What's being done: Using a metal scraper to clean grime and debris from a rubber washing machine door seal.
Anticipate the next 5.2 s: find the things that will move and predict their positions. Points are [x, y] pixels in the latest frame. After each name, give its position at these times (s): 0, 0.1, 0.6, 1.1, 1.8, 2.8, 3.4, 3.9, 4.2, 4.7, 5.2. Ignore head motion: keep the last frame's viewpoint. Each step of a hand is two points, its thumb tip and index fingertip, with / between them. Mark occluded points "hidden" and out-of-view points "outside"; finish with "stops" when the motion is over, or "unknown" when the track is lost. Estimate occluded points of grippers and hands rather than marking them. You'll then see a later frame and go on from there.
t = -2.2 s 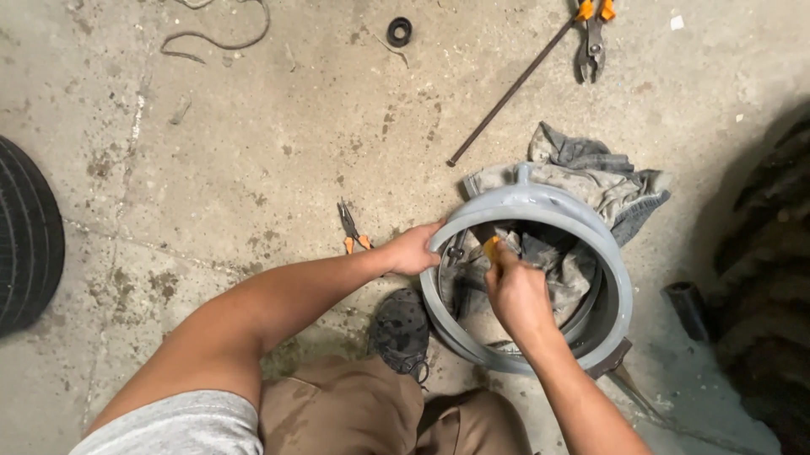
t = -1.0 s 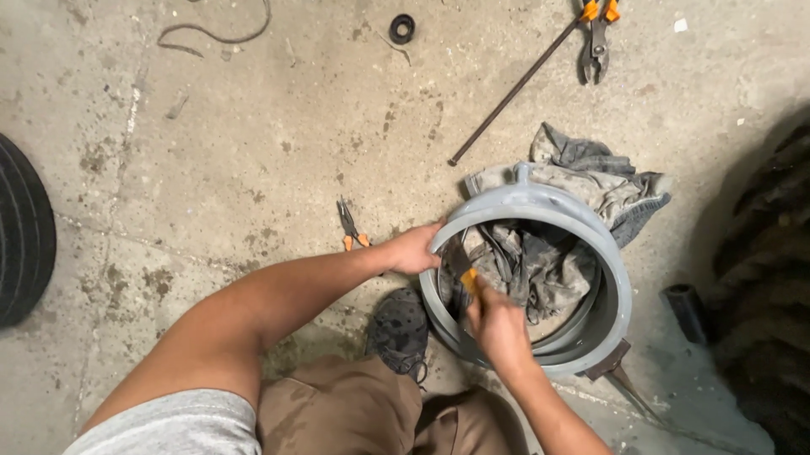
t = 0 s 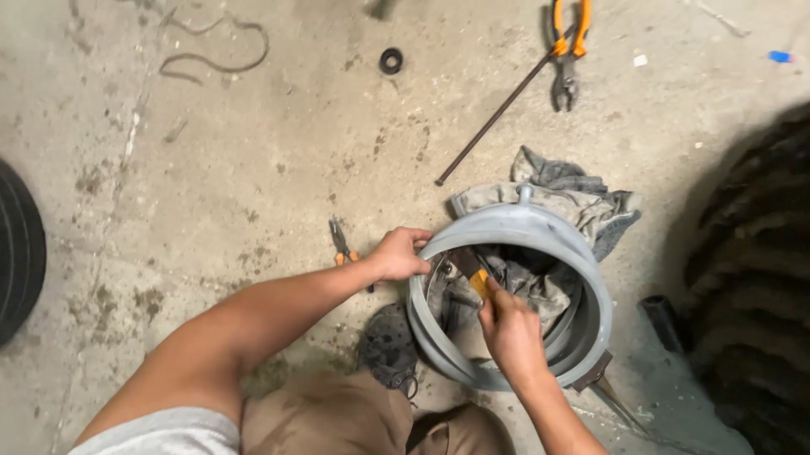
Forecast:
gray rubber washing machine door seal: [509, 296] [511, 297] [524, 306] [519, 307] [517, 312] stops
metal scraper with orange handle: [478, 278] [485, 283] [497, 291] [467, 300] [480, 299] [473, 315] [459, 323] [462, 320] [460, 317] [455, 326] [456, 315]
left hand: [423, 271]/[429, 235] [427, 265]/[438, 235] [451, 281]/[448, 254] [441, 284]/[443, 256] [431, 286]/[434, 264] [422, 291]/[432, 268] [425, 283]/[433, 257] [427, 290]/[432, 265] stops
right hand: [490, 306]/[494, 281] [495, 313]/[500, 289] [493, 317]/[511, 295] [460, 310]/[479, 293] [476, 309]/[495, 298] [469, 327]/[488, 318] [455, 337]/[474, 322] [459, 335]/[479, 326] [455, 332]/[476, 322] [446, 338]/[469, 330] [448, 329]/[468, 319]

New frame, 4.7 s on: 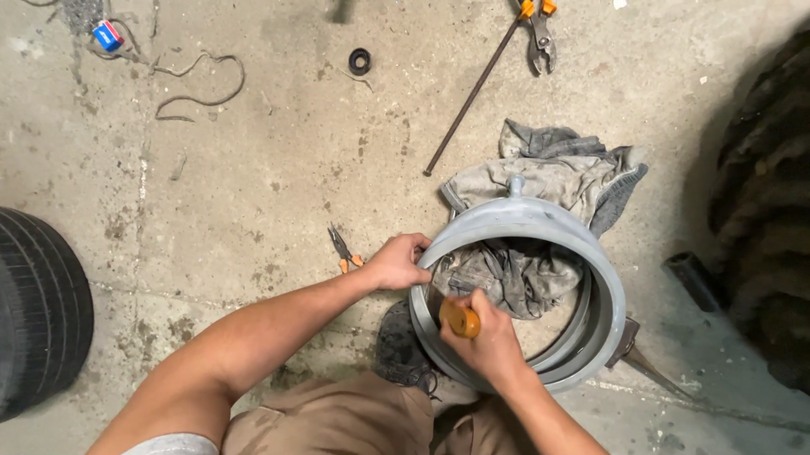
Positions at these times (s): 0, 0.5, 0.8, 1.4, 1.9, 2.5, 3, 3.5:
metal scraper with orange handle: [452, 310] [451, 298] [454, 296] [460, 316] [450, 315] [462, 329] [471, 285] [461, 302]
left hand: [421, 280]/[431, 252] [421, 281]/[431, 253] [423, 279]/[434, 255] [422, 288]/[436, 248] [423, 285]/[438, 241] [421, 284]/[431, 233] stops
right hand: [445, 322]/[465, 312] [445, 314]/[463, 301] [446, 311]/[465, 302] [460, 337]/[472, 320] [444, 333]/[454, 313] [460, 351]/[467, 332] [468, 302]/[491, 291] [457, 321]/[476, 313]

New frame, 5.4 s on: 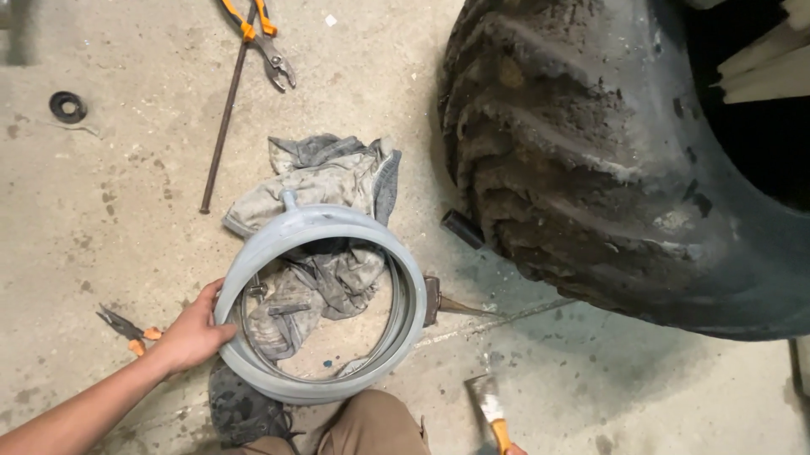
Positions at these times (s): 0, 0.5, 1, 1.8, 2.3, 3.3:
metal scraper with orange handle: hidden hidden [478, 367] [271, 319] [279, 294] [284, 345]

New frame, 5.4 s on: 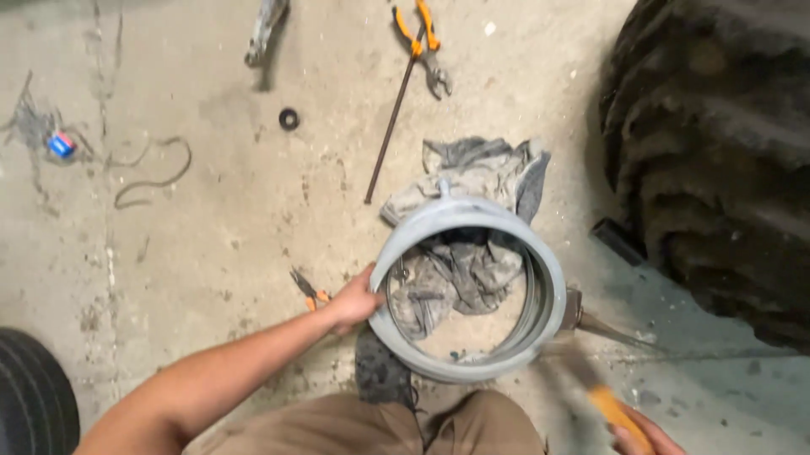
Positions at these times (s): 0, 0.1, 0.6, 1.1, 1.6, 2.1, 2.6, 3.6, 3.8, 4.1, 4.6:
metal scraper with orange handle: [600, 394] [531, 352] [406, 304] [401, 299] [411, 295] [415, 292] [421, 301] [555, 368] [582, 382] [424, 302] [412, 315]
right hand: [597, 419]/[605, 391] [556, 389]/[557, 361] [417, 321]/[416, 300] [406, 319]/[414, 306] [424, 304]/[424, 296] [423, 302]/[424, 291] [440, 310]/[437, 297] unknown

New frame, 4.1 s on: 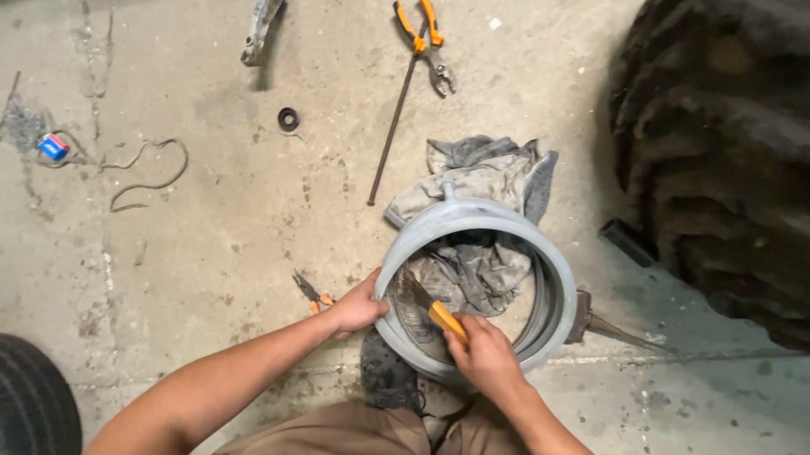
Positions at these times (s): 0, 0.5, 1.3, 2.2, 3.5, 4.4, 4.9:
metal scraper with orange handle: [437, 311] [424, 323] [428, 308] [435, 317] [429, 310] [503, 341] [588, 375]
left hand: [381, 309]/[391, 268] [386, 309]/[389, 267] [384, 311]/[388, 275] [383, 314]/[383, 273] [389, 316]/[386, 274] [391, 311]/[398, 276] [398, 303]/[387, 272]
right hand: [452, 338]/[459, 319] [446, 343]/[447, 327] [441, 328]/[448, 324] [456, 335]/[460, 318] [446, 331]/[449, 333] [525, 364]/[518, 346] unknown

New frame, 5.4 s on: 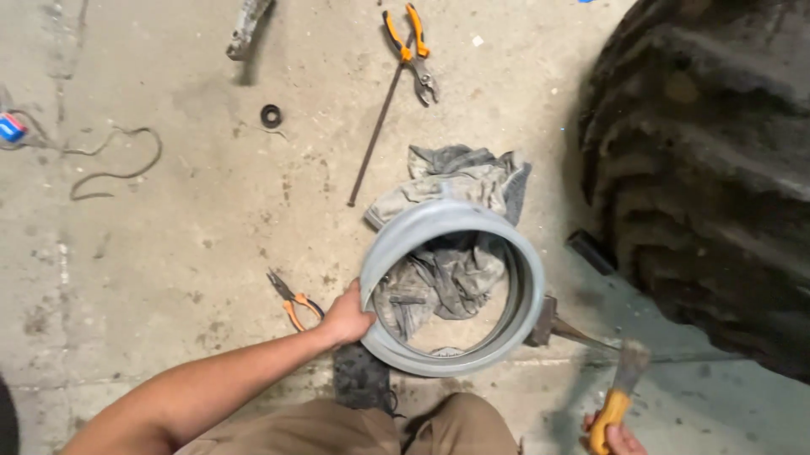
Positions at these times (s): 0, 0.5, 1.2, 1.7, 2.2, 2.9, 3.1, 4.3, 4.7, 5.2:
metal scraper with orange handle: [618, 398] [567, 347] [444, 340] [425, 339] [423, 341] [446, 348] [464, 329] [432, 353] [431, 338] [420, 363]
left hand: [368, 316]/[364, 283] [373, 263]/[383, 212] [365, 320]/[367, 290] [360, 323]/[366, 291] [362, 321]/[365, 290] [366, 320]/[367, 288] [368, 320]/[366, 290] [367, 332]/[360, 292] stops
right hand: [613, 424]/[598, 412] [550, 374]/[544, 350] [460, 367]/[460, 343] [439, 367]/[441, 340] [436, 371]/[439, 344] [457, 373]/[456, 358] [476, 362]/[479, 335] [447, 383]/[448, 354] [450, 361]/[446, 335] [428, 389]/[434, 371]

